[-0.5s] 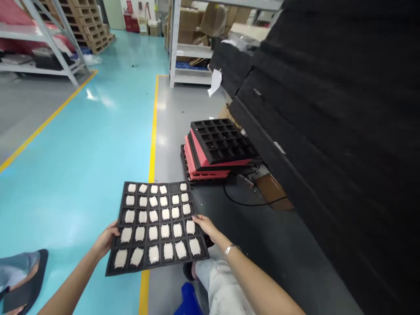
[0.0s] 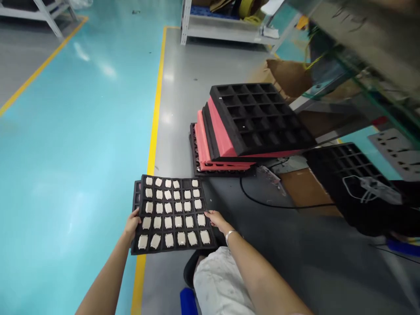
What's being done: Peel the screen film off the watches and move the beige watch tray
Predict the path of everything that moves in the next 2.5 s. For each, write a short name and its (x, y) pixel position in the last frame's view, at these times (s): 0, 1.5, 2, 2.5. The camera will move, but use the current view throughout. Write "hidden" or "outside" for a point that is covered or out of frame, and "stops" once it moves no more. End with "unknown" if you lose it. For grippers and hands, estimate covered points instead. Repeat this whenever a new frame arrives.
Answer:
black foam tray of beige watches: (173, 214) outside hidden hidden

